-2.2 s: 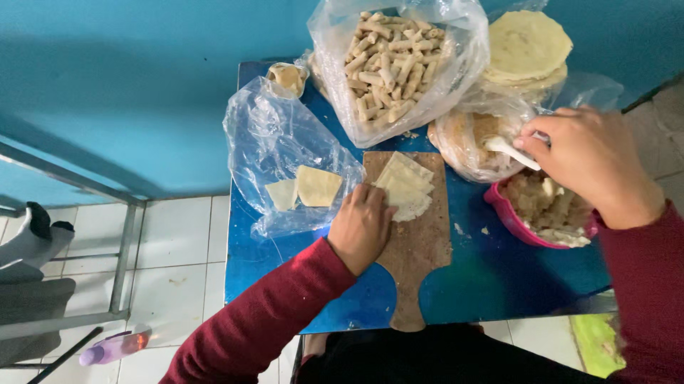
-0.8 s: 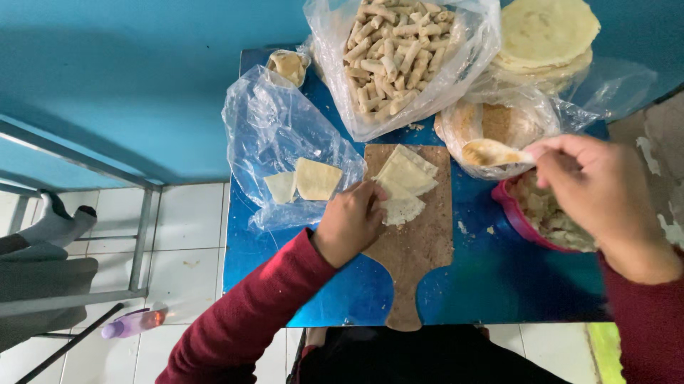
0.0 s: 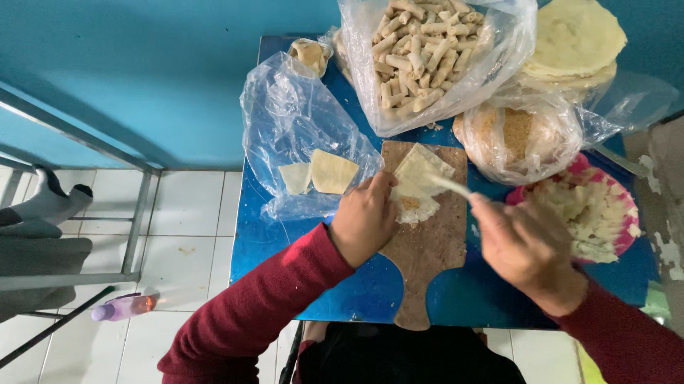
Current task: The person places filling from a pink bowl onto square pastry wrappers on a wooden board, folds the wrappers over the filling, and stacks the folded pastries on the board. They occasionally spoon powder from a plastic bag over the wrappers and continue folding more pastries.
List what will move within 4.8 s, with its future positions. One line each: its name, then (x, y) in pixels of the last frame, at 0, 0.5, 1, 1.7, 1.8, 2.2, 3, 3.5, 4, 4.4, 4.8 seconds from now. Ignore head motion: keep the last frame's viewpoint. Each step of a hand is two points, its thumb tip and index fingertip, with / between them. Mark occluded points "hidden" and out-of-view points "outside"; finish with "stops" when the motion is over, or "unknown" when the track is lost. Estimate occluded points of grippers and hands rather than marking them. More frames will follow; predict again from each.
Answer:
white plastic spoon: (447, 185) (537, 138) stops
pale pastry wrapper: (414, 203) (416, 204) (418, 205) (415, 209) (414, 207) (416, 206) (413, 209) (414, 212) (410, 200) (404, 194) (408, 186)
left hand: (389, 203)/(391, 182) (394, 205)/(396, 179) (408, 210)/(406, 179) (403, 226)/(411, 207) (400, 229)/(410, 210) (408, 209)/(406, 201) (401, 222)/(404, 209) (401, 225)/(406, 210) (403, 216)/(401, 208) (396, 207)/(395, 196) (394, 203)/(392, 194)
right hand: (478, 210)/(480, 197) (436, 207)/(445, 196) (429, 224)/(437, 197) (423, 217)/(424, 205) (430, 226)/(422, 212) (425, 216)/(426, 206) (429, 220)/(422, 211) (425, 224)/(423, 214) (421, 210)/(419, 205) (422, 209)/(412, 195) (417, 188)/(414, 178)

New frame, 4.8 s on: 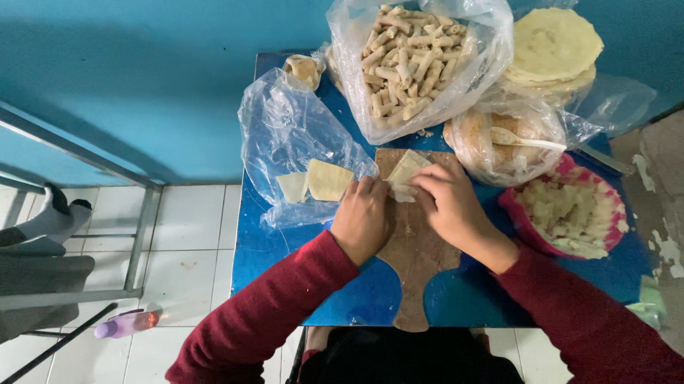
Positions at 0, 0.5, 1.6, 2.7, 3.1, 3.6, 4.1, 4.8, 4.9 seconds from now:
white plastic spoon: (524, 141) hidden (512, 133) (455, 196) (425, 219) (517, 152) stops
pale pastry wrapper: (408, 166) (408, 166) (428, 204) (414, 208) (417, 204) (423, 206) (417, 206) (413, 203) (412, 202)
left hand: (389, 208)/(387, 199) (396, 186)/(385, 177) (408, 202)/(407, 188) (388, 216)/(382, 210) (393, 212)/(385, 203) (406, 212)/(406, 196) (406, 218)/(410, 198) (400, 230)/(407, 212) (404, 231)/(404, 212)
right hand: (411, 192)/(407, 183) (448, 97)/(450, 52) (527, 136)/(535, 138) (489, 198)/(489, 194) (463, 248)/(451, 228) (531, 164)/(546, 151) (430, 224)/(438, 216) (424, 230)/(423, 217) (423, 226)/(420, 215)

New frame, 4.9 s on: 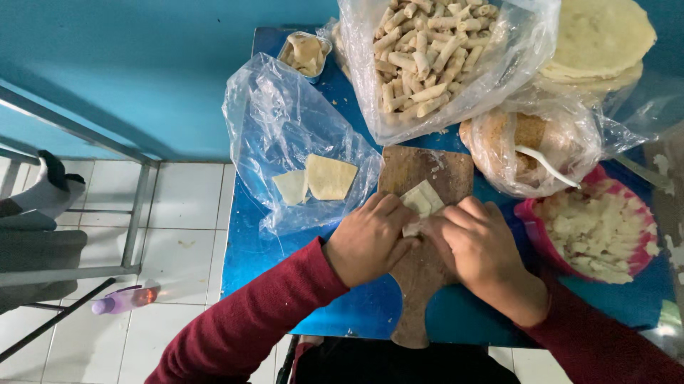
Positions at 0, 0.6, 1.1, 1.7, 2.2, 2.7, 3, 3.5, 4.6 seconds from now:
white plastic spoon: (543, 161) (543, 161) (543, 161) (543, 161) (543, 161) (543, 161) (541, 160) (539, 159) (562, 139)
pale pastry wrapper: (420, 207) (421, 200) (420, 202) (420, 196) (419, 189) (426, 151) hidden hidden hidden
left hand: (410, 240)/(410, 219) (411, 219)/(412, 209) (405, 210)/(407, 205) (401, 219)/(411, 202) (403, 205)/(408, 190) (401, 203)/(397, 195) (404, 202)/(399, 196) (398, 210)/(406, 199) (400, 208)/(406, 198)
right hand: (430, 236)/(428, 224) (428, 221)/(428, 215) (422, 216)/(427, 210) (427, 209)/(426, 203) (435, 208)/(424, 196) (439, 162)/(439, 145) (507, 76)/(529, 30) (545, 172)/(558, 158) (590, 139)/(595, 133)

